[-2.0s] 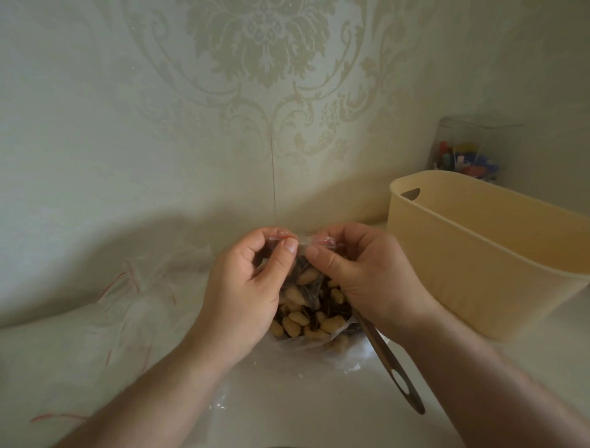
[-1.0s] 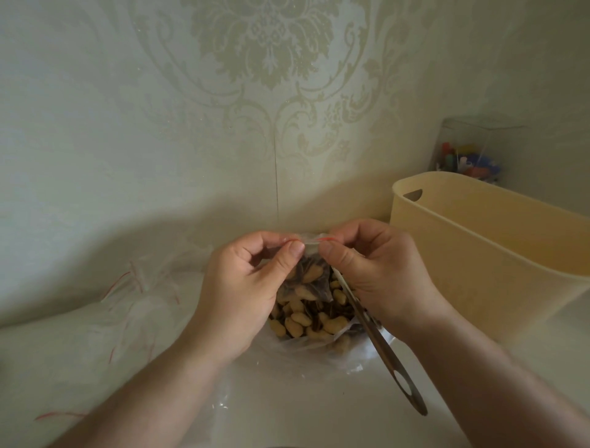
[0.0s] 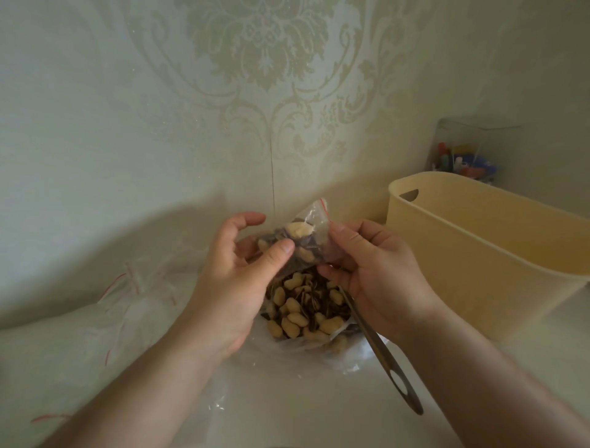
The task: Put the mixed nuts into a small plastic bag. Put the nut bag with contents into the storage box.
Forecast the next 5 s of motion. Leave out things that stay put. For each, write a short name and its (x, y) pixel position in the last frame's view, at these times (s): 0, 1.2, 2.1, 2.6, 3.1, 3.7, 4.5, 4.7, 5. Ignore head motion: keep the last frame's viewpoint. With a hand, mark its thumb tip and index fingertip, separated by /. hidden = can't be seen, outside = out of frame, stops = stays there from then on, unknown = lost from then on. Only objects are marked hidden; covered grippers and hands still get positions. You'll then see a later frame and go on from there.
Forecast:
small clear zip bag with red seal: (297, 238) (311, 263) (304, 263) (354, 214) (493, 170) (451, 243) (466, 249) hidden hidden
beige plastic storage box: (487, 250) (487, 250) (487, 250) (487, 250) (474, 253) (534, 257) (500, 267) (490, 267) (484, 256)
left hand: (297, 244)/(269, 219) (309, 244)/(309, 237) (298, 236)/(300, 245) (349, 177)/(340, 169) (412, 191)/(391, 184) (440, 204)/(467, 179) (419, 203)/(420, 188) (418, 193)/(413, 193) (360, 220)/(374, 207)
right hand: (336, 226)/(325, 236) (321, 238)/(307, 239) (318, 240)/(300, 239) (352, 188)/(337, 192) (469, 162)/(468, 171) (439, 238)/(450, 238) (476, 207)/(461, 208) (474, 196)/(464, 201) (377, 208)/(360, 208)

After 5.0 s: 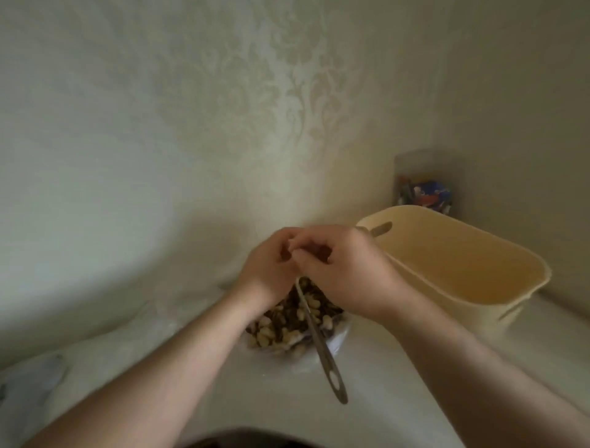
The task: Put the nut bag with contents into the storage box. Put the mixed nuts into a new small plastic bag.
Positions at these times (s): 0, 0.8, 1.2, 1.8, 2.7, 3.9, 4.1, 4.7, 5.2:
small clear zip bag with red seal: hidden hidden hidden (191, 326) (274, 276) (263, 274) (257, 269) (294, 249) (285, 257)
spare clear zip bag: hidden hidden hidden hidden (191, 277) hidden hidden (208, 334) (204, 346)
left hand: (304, 255)/(315, 244) (182, 269)/(195, 257) (215, 293)/(213, 283) (194, 317)/(204, 309) (189, 268)/(182, 270) (266, 264)/(269, 271) (252, 267)/(257, 271) (247, 282)/(246, 281) (230, 255)/(227, 257)
right hand: (301, 249)/(287, 251) (291, 287)/(283, 289) (289, 286)/(281, 285) (256, 320)/(251, 321) (281, 270)/(278, 278) (254, 288)/(267, 274) (260, 267)/(264, 270) (305, 253)/(302, 259) (296, 259)/(293, 266)

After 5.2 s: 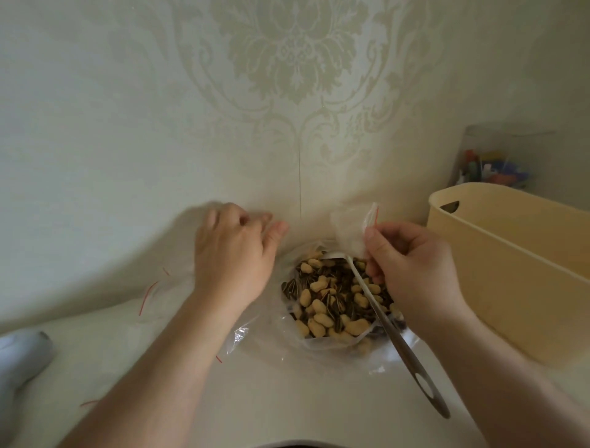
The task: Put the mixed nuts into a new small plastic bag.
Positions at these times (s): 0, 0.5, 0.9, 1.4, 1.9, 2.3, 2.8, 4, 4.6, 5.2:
small clear zip bag with red seal: (355, 227) (344, 233) (332, 261) (325, 260) (300, 244) (302, 254) (307, 262) (306, 265) (297, 248) (331, 258)
long-handled metal spoon: (387, 325) (387, 325) (387, 325) (387, 325) (390, 330) (385, 277) (428, 205) (381, 227) (416, 221) (480, 178)
left hand: (278, 221)/(264, 226) (336, 242)/(331, 253) (350, 291)/(334, 266) (353, 286)/(335, 243) (320, 257)/(313, 222) (320, 274)/(327, 244) (320, 284)/(330, 268) (324, 273)/(328, 261) (317, 263)/(317, 239) (356, 275)/(340, 235)
right hand: (370, 230)/(364, 239) (337, 255)/(332, 257) (341, 265)/(342, 260) (344, 253)/(347, 241) (401, 313)/(365, 320) (375, 274)/(356, 273) (407, 210)/(395, 219) (367, 233)/(366, 246) (402, 219)/(389, 240) (454, 178)/(437, 196)

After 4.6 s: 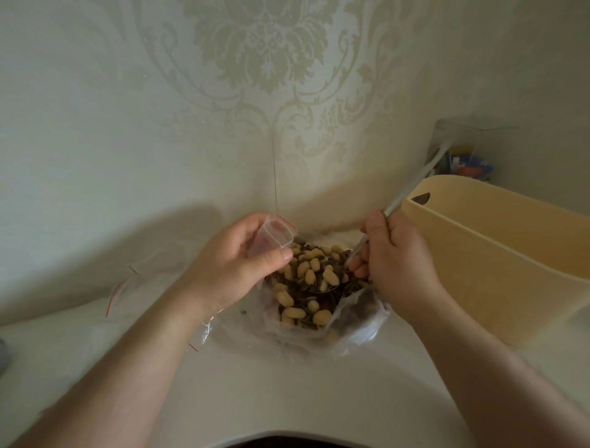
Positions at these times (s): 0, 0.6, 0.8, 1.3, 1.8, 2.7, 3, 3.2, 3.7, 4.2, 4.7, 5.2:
small clear zip bag with red seal: (270, 240) (306, 250) (309, 248) (309, 255) (300, 245) (270, 226) (269, 235) (272, 243) (276, 242) (270, 234) (295, 249) (295, 247)
long-handled metal spoon: (387, 212) (446, 167) (436, 166) (403, 181) (383, 194) (411, 192) (381, 206) (365, 216) (349, 222) (390, 210) (429, 183) (375, 207)
left hand: (290, 255)/(291, 231) (330, 266)/(314, 227) (342, 260)/(316, 227) (338, 269)/(316, 236) (329, 256)/(304, 225) (294, 227)/(254, 189) (294, 235)/(257, 195) (297, 240)/(260, 205) (295, 243)/(266, 212) (291, 240)/(268, 211) (317, 262)/(295, 227) (318, 255)/(288, 217)
right hand: (374, 210)/(362, 231) (421, 168)/(405, 187) (398, 174)/(387, 189) (371, 188)/(366, 200) (357, 200)/(353, 207) (383, 194)/(372, 203) (366, 210)/(358, 220) (354, 214)/(351, 229) (334, 223)/(331, 242) (373, 209)/(358, 219) (401, 179)/(386, 190) (352, 200)/(344, 210)

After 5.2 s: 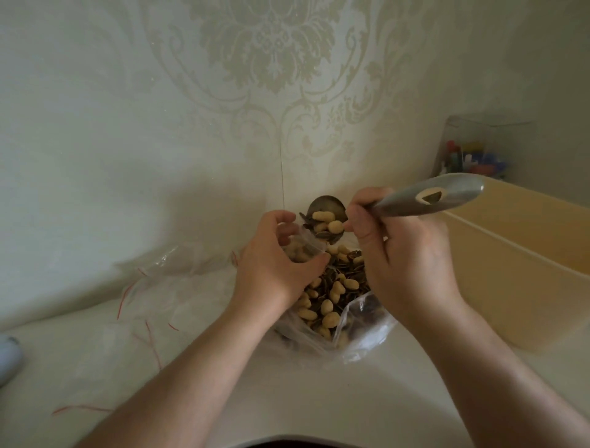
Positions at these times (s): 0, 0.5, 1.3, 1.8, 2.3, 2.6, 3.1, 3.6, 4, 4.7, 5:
small clear zip bag with red seal: (303, 248) (305, 244) (272, 226) (291, 244) (289, 246) (291, 246) (297, 250) (289, 250) (297, 247) (326, 235) (315, 236)
long-handled metal spoon: (385, 207) (369, 219) (390, 207) (345, 233) (380, 218) (409, 201) (380, 224) (372, 256) (378, 334) stops
left hand: (326, 256)/(296, 218) (325, 251)/(285, 201) (291, 226)/(240, 185) (309, 246)/(264, 197) (310, 251)/(279, 207) (307, 260)/(281, 210) (320, 255)/(283, 201) (291, 236)/(276, 201) (282, 237)/(283, 197) (328, 254)/(323, 230) (322, 242)/(322, 236)
right hand: (361, 201)/(353, 211) (351, 209)/(346, 210) (370, 208)/(360, 220) (332, 235)/(329, 248) (360, 216)/(356, 228) (389, 197)/(378, 210) (351, 212)/(344, 214) (348, 250)/(334, 245) (371, 254)/(335, 248) (329, 243)/(318, 229) (324, 247)/(313, 229)

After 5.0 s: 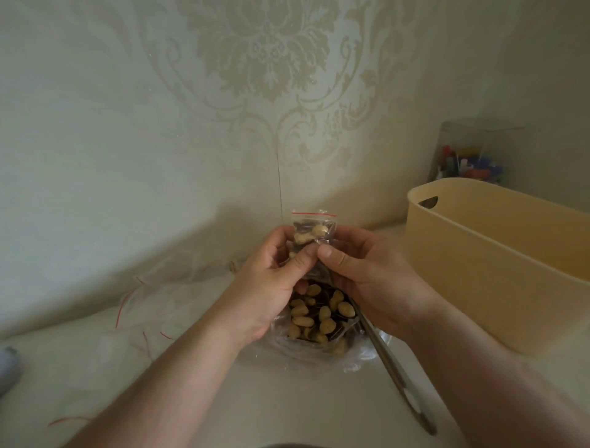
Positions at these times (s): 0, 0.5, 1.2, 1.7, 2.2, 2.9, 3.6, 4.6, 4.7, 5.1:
small clear zip bag with red seal: (313, 242) (322, 237) (322, 256) (312, 258) (315, 273) (324, 259) (319, 252) (319, 260) stops
left hand: (320, 248)/(319, 242) (326, 261)/(321, 240) (333, 270)/(328, 242) (308, 253)/(318, 242) (314, 251)/(323, 252) (335, 272)/(332, 249) (320, 250)/(326, 248) (296, 239)/(303, 235) stops
right hand: (322, 254)/(311, 235) (324, 254)/(317, 233) (334, 238)/(322, 235) (327, 251)/(321, 237) (325, 260)/(316, 264) (338, 238)/(337, 233) (343, 233)/(324, 232) (342, 230)/(340, 235) (342, 230)/(340, 237) (337, 235)/(332, 240)

